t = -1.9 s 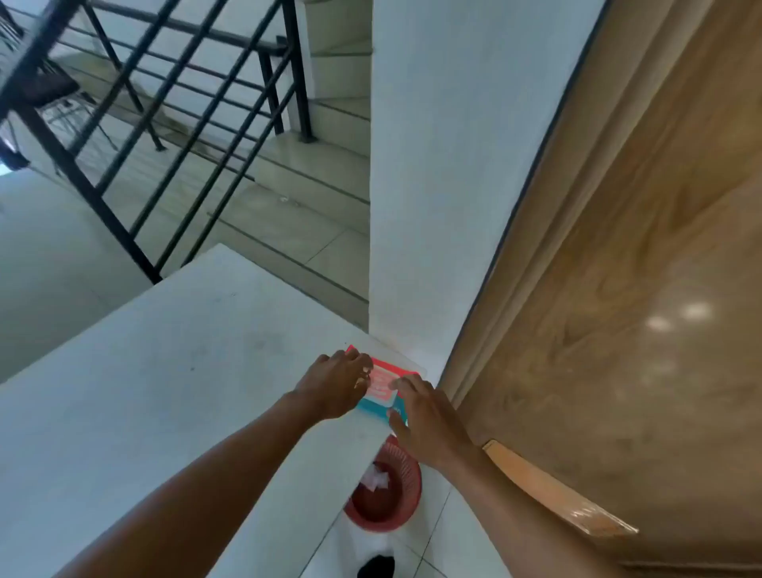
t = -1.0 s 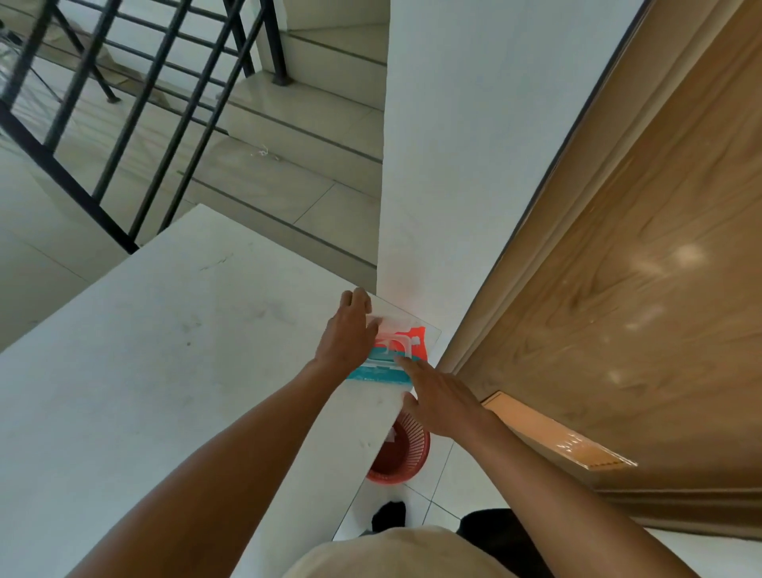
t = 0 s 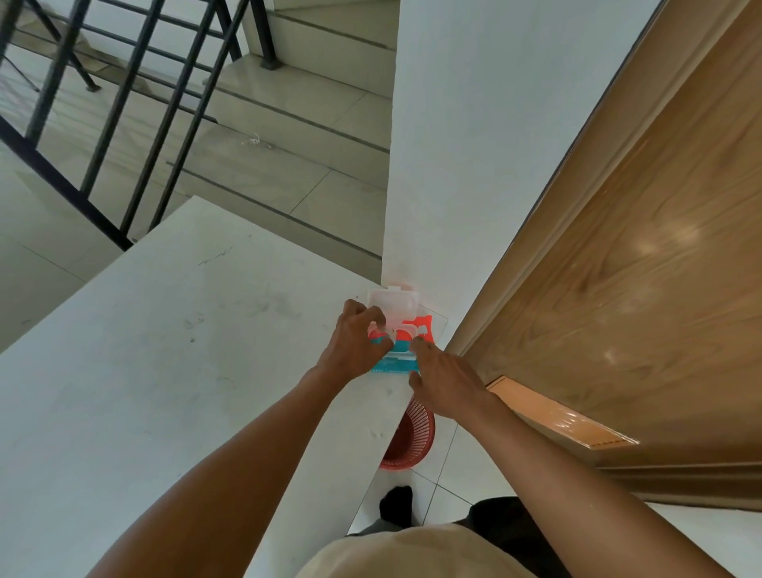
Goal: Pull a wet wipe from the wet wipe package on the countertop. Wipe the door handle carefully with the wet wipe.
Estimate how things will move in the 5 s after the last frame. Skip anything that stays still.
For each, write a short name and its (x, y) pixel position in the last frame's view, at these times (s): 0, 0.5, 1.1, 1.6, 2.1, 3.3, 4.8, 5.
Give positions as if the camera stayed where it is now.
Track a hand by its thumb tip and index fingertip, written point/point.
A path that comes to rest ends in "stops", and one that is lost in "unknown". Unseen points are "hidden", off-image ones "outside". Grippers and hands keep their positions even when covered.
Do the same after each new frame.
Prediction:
red and teal wet wipe package: (399, 343) (389, 340) (384, 341) (392, 343) (388, 341) (397, 343) (514, 338) hidden
white wet wipe: hidden hidden hidden (417, 356) hidden (422, 400) outside outside
left hand: (390, 336)/(383, 319) (380, 330)/(369, 331) (372, 345)/(371, 324) (384, 342)/(368, 308) (385, 355)/(377, 325) (387, 369)/(387, 336) outside outside
right hand: (407, 369)/(410, 338) (391, 347)/(390, 318) (388, 333)/(396, 336) (417, 322)/(406, 329) (392, 362)/(389, 335) (414, 359)/(406, 344) outside outside

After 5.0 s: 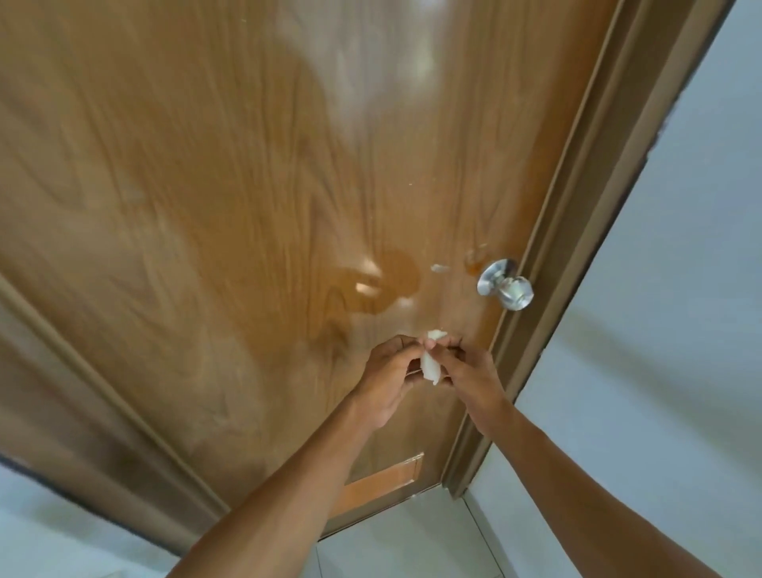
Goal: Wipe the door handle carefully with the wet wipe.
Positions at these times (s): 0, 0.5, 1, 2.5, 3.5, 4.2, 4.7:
white wet wipe: (432, 358) (480, 331) (531, 351) (514, 330) (518, 322) (507, 335) (526, 310)
left hand: (428, 340)/(429, 348) (450, 330)/(459, 329) (515, 332)/(520, 330) (500, 298)/(503, 280) (498, 297)/(500, 280) (508, 320)/(509, 324) (510, 314)/(508, 310)
right hand: (425, 337)/(427, 347) (512, 328)/(503, 331) (536, 334)/(537, 325) (518, 314)/(519, 304) (526, 310)/(535, 293) (511, 324)/(516, 305) (533, 307)/(535, 299)

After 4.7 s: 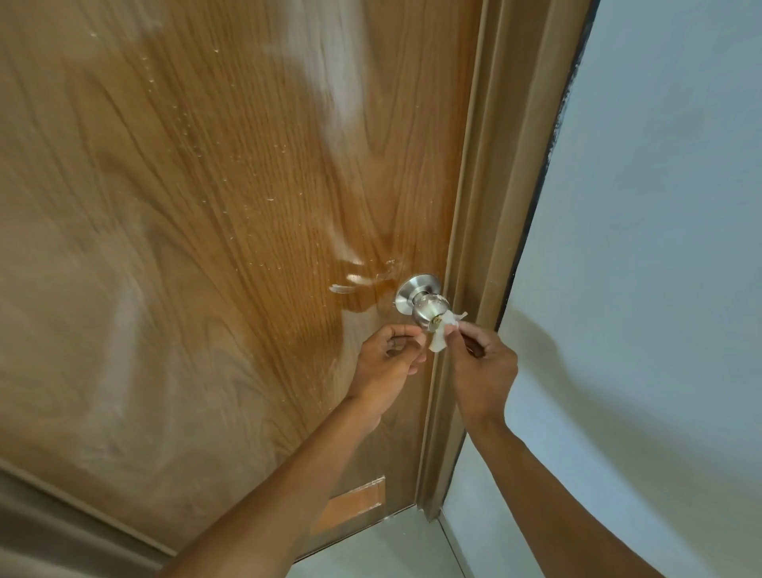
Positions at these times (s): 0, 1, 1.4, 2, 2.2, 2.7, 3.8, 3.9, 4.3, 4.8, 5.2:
white wet wipe: (443, 331) (417, 317) (429, 298) (436, 298) (425, 310) (427, 304) (444, 332) (449, 324) (431, 299) (448, 316) (436, 304)
left hand: (423, 336)/(423, 331) (411, 318)/(406, 309) (416, 298)/(419, 286) (424, 300)/(427, 285) (426, 324)/(424, 302) (420, 324)/(422, 302) (439, 334)/(445, 323) (438, 325)/(446, 314) (445, 317)/(425, 282) (449, 319)/(418, 280) (444, 320)/(417, 284)
right hand: (450, 327)/(453, 318) (423, 324)/(427, 313) (432, 300)/(448, 292) (460, 318)/(462, 304) (458, 320)/(451, 303) (460, 322)/(450, 303) (445, 331)/(446, 318) (459, 323)/(459, 312) (447, 298)/(440, 284) (458, 323)/(449, 310) (449, 322)/(444, 304)

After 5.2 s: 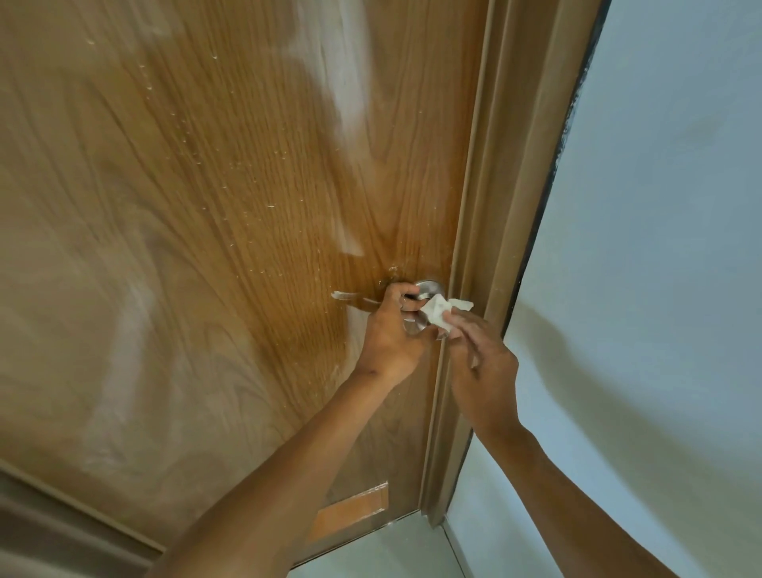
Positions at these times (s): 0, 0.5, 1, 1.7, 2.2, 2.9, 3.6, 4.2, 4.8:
white wet wipe: (441, 311) (440, 312) (438, 311) (446, 303) (454, 308) (406, 316) (410, 312) (413, 309) (450, 306)
left hand: (449, 328)/(422, 290) (448, 329)/(419, 290) (447, 330)/(419, 293) (440, 344)/(417, 287) (440, 347)/(415, 284) (401, 319)/(400, 309) (404, 326)/(432, 319) (409, 322)/(418, 312) (443, 309)/(445, 296)
right hand: (454, 330)/(449, 312) (455, 329)/(448, 314) (447, 335)/(446, 311) (456, 310)/(445, 296) (451, 323)/(449, 306) (441, 335)/(439, 323) (450, 330)/(448, 304) (489, 252)/(519, 208) (488, 256)/(513, 222)

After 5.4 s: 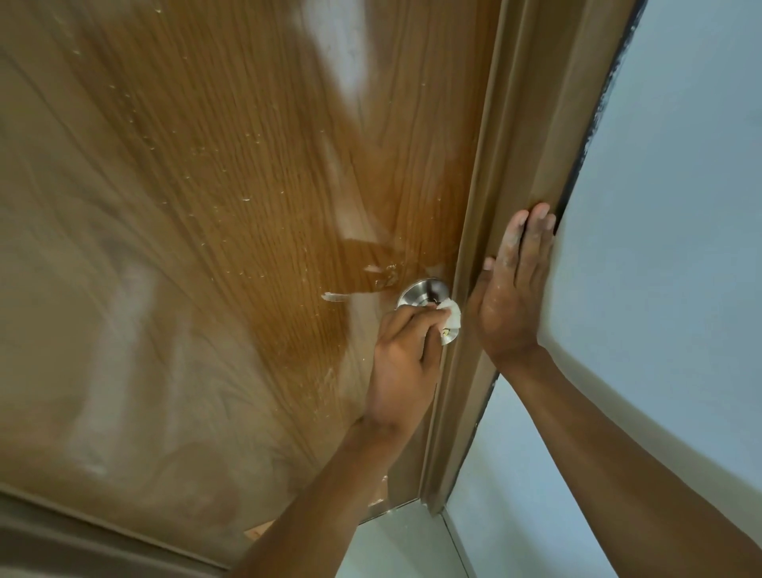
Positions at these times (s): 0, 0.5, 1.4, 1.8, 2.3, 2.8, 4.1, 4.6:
white wet wipe: (449, 319) (431, 338) (447, 308) (459, 317) (435, 315) (441, 318) (438, 363) (444, 363)
left hand: (435, 324)/(441, 305) (427, 343)/(425, 327) (409, 325)/(414, 302) (406, 328)/(422, 305) (402, 323)/(416, 302) (407, 323)/(420, 314) (435, 370)/(435, 346) (402, 336)/(416, 363)
right hand: (503, 255)/(527, 216) (502, 280)/(508, 244) (461, 309)/(453, 295) (469, 310)/(454, 301) (448, 330)/(440, 305) (423, 364)/(415, 336) (446, 360)/(443, 337) (465, 340)/(461, 337)

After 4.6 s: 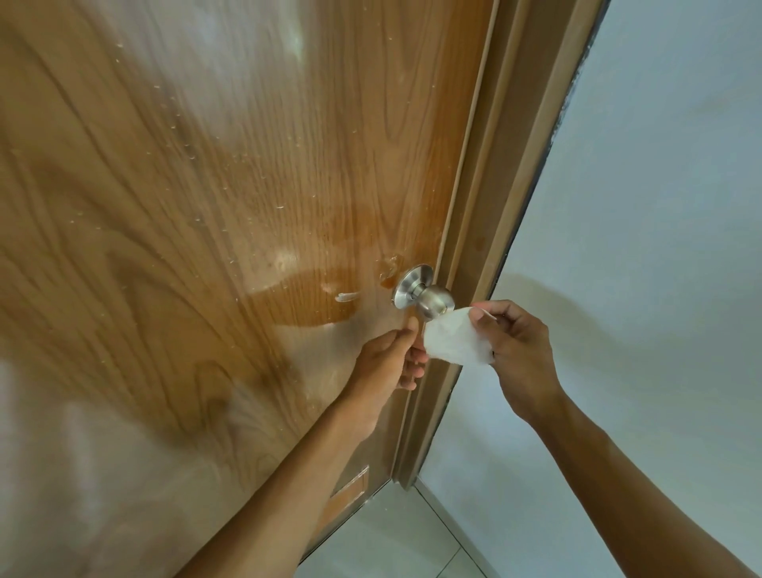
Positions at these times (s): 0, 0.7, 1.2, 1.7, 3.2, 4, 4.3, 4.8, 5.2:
white wet wipe: (457, 337) (434, 326) (445, 325) (431, 301) (433, 320) (422, 314) (430, 306) (426, 316) (418, 305)
left hand: (420, 321)/(432, 343) (453, 317)/(443, 335) (410, 307)/(425, 312) (419, 315)/(419, 306) (423, 306)/(433, 270) (409, 284)/(429, 268) (415, 301)/(431, 277) (411, 288)/(434, 273) (407, 290)/(431, 269)
right hand: (472, 313)/(468, 311) (429, 341)/(440, 310) (463, 316)/(462, 319) (457, 278)/(466, 269) (434, 280)/(421, 296) (425, 276)/(437, 281) (437, 280)/(423, 300) (416, 284)/(438, 284) (420, 307)/(429, 271)

